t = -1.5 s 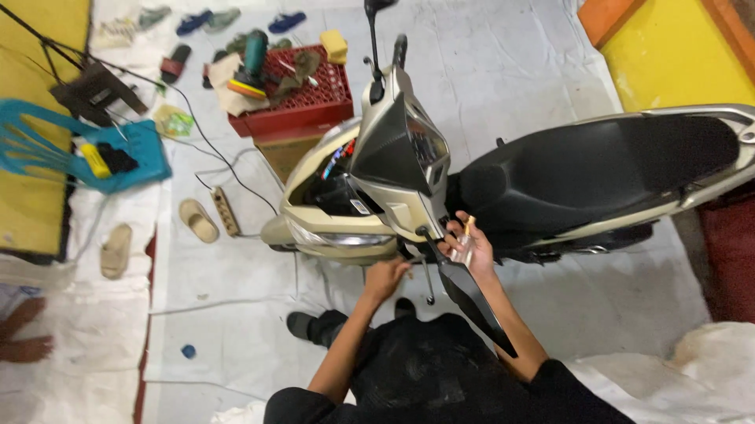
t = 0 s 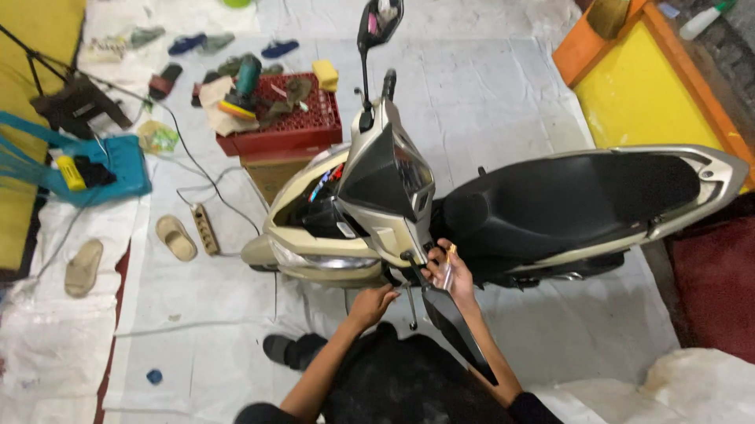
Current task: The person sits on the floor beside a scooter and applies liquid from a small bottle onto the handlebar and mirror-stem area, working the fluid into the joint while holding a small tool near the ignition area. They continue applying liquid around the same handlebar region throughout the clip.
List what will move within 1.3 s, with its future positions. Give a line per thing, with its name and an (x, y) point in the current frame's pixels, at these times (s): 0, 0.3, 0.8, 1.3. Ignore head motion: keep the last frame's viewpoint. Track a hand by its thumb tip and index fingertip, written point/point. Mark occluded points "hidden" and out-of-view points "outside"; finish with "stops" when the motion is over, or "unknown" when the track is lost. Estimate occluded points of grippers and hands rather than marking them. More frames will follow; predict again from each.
left hand: (398, 297)/(393, 298) (405, 315)/(397, 311) (407, 297)/(404, 289) (399, 297)/(393, 294)

